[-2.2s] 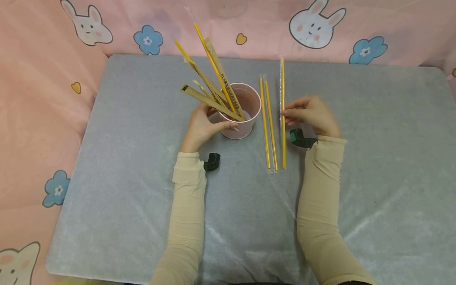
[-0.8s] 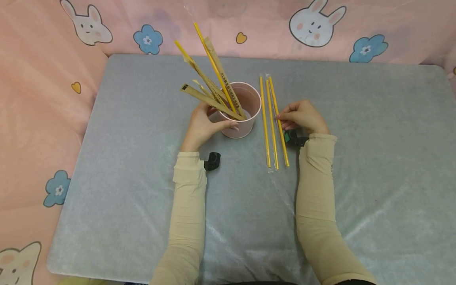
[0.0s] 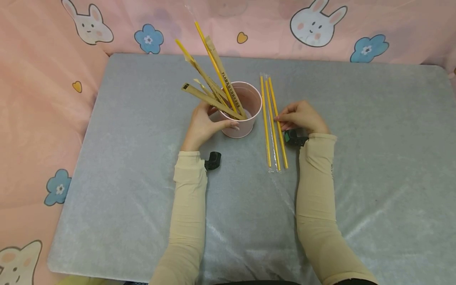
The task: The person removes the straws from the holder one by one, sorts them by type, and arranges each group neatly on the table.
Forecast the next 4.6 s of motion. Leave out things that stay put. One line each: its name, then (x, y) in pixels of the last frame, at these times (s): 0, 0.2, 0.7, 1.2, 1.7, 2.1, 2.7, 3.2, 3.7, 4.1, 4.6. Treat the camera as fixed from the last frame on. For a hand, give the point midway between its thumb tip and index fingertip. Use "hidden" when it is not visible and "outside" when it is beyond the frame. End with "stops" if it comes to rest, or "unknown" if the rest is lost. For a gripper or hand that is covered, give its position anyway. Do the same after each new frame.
yellow straw in clear wrapper: (217, 70) (217, 70) (217, 70) (217, 70) (217, 70) (217, 70) (217, 70) (227, 69) (236, 69) (236, 68) (246, 60)
left hand: (237, 110) (237, 111) (237, 111) (238, 111) (238, 111) (238, 111) (242, 114) (245, 114) (250, 114) (249, 113) (241, 113)
right hand: (282, 121) (282, 122) (281, 122) (280, 123) (282, 118) (284, 105) (274, 92) (247, 98) (248, 97) (246, 98) (249, 96)

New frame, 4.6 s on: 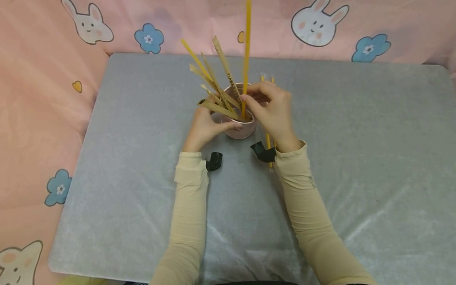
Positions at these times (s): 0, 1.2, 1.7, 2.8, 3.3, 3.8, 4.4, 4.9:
yellow straw in clear wrapper: (247, 60) (312, 62) (328, 61) (341, 60) (343, 61) (321, 73) (305, 89) (295, 105)
right hand: (250, 96) (301, 75) (314, 71) (321, 74) (326, 76) (315, 89) (306, 109) (299, 120)

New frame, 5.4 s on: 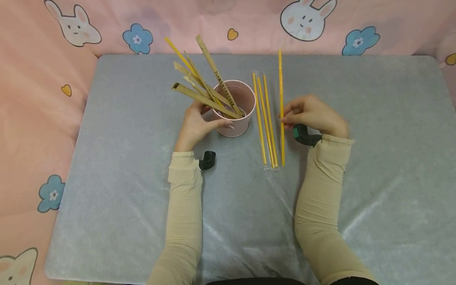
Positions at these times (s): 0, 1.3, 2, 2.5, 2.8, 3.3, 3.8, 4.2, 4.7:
yellow straw in clear wrapper: (281, 109) (276, 119) stops
right hand: (288, 120) (281, 125) (281, 125) (281, 125) (282, 121) (283, 119) (282, 116) (283, 109) (279, 91)

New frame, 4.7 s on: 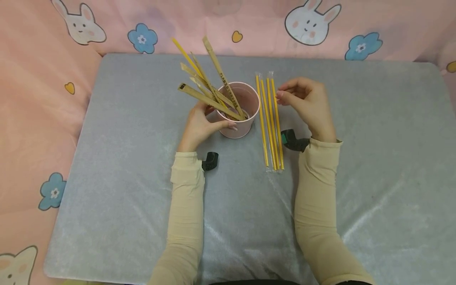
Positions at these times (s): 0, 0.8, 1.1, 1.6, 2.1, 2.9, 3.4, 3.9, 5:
yellow straw in clear wrapper: (202, 77) (202, 77) (202, 77) (200, 84) (201, 88) (226, 75) (276, 60) (302, 61) (340, 57)
right hand: (283, 94) (234, 82) (223, 83) (217, 86) (216, 97) (233, 90) (267, 77) (292, 73) (327, 65)

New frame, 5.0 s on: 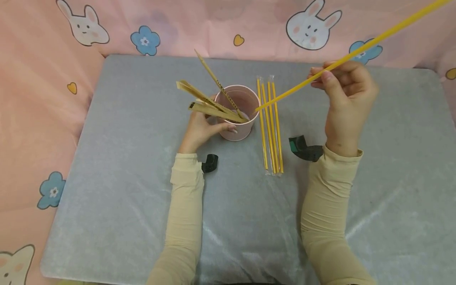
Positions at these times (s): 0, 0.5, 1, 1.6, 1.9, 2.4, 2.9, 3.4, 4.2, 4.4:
yellow straw in clear wrapper: (341, 63) (349, 64) (350, 64) (343, 69) (338, 71) (331, 73) (323, 76) (319, 76) (311, 82) (308, 85)
right hand: (328, 70) (340, 68) (342, 68) (341, 71) (338, 74) (332, 77) (324, 81) (319, 84) (312, 90) (309, 91)

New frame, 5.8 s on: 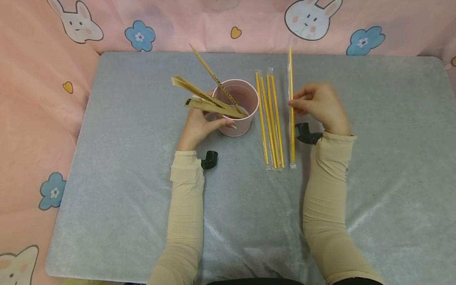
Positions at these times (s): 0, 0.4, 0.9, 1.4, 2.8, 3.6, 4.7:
yellow straw in clear wrapper: (291, 106) (287, 110) (284, 114) (284, 116) (282, 119) stops
right hand: (296, 104) (292, 108) (289, 111) (287, 113) (286, 116) (286, 115) (287, 107)

